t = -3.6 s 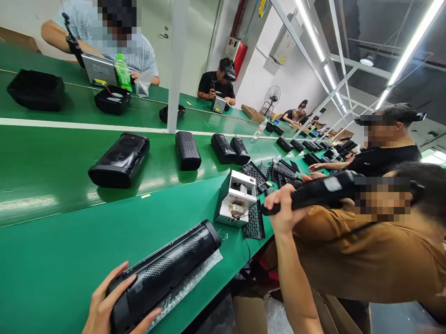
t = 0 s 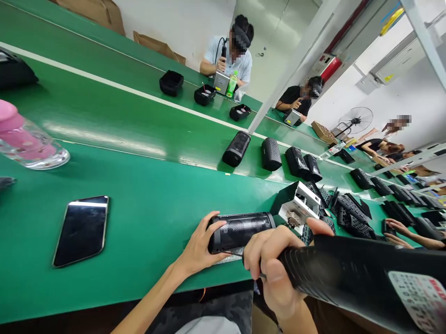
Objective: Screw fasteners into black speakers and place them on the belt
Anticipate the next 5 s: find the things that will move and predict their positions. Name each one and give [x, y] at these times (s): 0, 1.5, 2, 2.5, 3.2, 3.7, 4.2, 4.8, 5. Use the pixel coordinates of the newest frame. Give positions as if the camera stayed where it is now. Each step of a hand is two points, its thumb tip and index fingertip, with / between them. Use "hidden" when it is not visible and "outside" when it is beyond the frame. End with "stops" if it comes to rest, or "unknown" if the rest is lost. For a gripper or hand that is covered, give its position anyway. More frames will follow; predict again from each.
black electric screwdriver: hidden hidden [287, 251] [290, 252] [295, 253] [402, 287] [389, 249] [373, 200] [371, 201]
black speaker: [240, 232] [197, 191] [205, 138] [213, 140] stops
black speaker: [271, 153] [271, 153] [271, 153] [284, 157] [256, 206] [245, 220] [235, 233] stops
left hand: [228, 249]/[225, 222] [183, 186]/[179, 165] [209, 140]/[199, 125] [289, 157]/[284, 155] [235, 213]/[255, 197] unknown

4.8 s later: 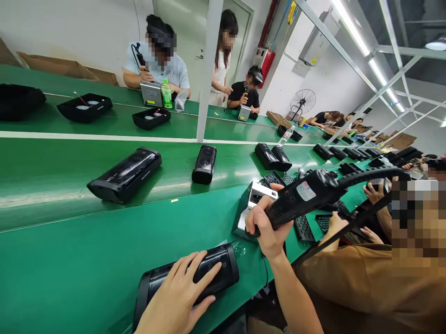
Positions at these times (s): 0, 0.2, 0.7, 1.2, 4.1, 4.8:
black electric screwdriver: [296, 199] [295, 202] [265, 230] [262, 223] [358, 250] [334, 215]
black speaker: [188, 283] [187, 283] [188, 279] [189, 274] [185, 287] [181, 291]
right hand: [256, 204]/[269, 187] [254, 206]/[267, 188] [233, 229]/[238, 225] [232, 233]/[241, 220] [279, 221]/[277, 229] [287, 213]/[307, 199]

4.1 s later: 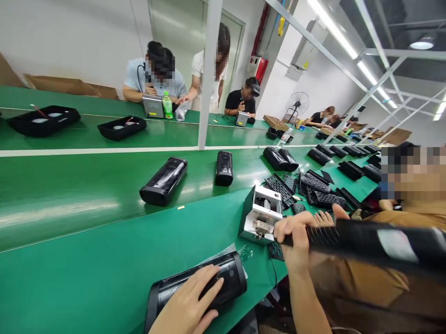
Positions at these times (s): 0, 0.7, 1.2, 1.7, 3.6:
black electric screwdriver: [355, 241] [332, 211] [248, 202] [214, 203] [298, 206]
left hand: [205, 300]/[222, 279] [172, 317]/[157, 271] [176, 332]/[158, 273] [182, 333]/[162, 274] [175, 313]/[161, 271]
right hand: [283, 220]/[282, 228] [290, 212]/[307, 198] [183, 232]/[211, 190] [160, 233]/[185, 199] [276, 207]/[288, 199]

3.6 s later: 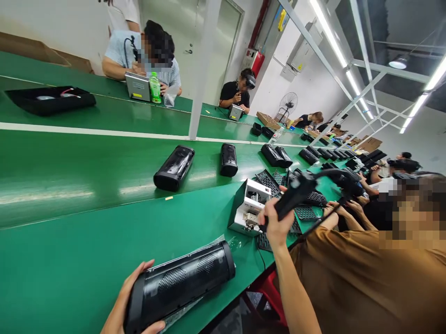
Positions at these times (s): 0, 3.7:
black electric screwdriver: [291, 198] [311, 196]
right hand: [271, 198]/[282, 191] [286, 191]/[297, 191]

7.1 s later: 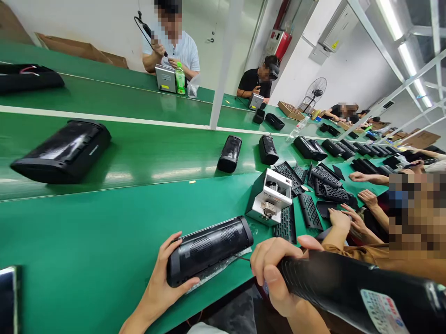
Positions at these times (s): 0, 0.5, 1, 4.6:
black electric screwdriver: hidden hidden [342, 264] [316, 314]

